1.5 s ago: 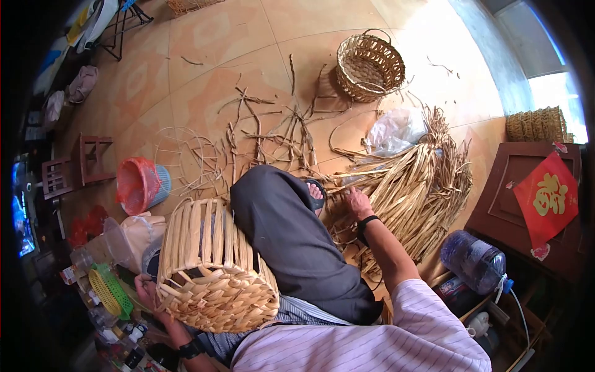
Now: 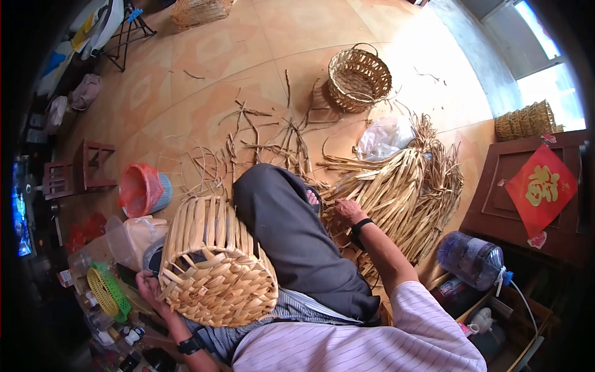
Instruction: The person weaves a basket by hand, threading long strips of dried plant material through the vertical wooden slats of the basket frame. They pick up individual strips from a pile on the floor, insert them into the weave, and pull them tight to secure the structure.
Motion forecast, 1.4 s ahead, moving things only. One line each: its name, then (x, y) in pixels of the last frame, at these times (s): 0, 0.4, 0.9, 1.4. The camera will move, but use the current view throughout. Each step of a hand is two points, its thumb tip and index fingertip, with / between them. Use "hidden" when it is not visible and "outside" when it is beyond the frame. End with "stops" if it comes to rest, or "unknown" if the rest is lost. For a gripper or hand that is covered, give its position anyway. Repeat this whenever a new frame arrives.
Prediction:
right hand: (335, 212)/(339, 212) (346, 186)/(343, 185) (349, 212)/(351, 212) (327, 210)/(329, 212)

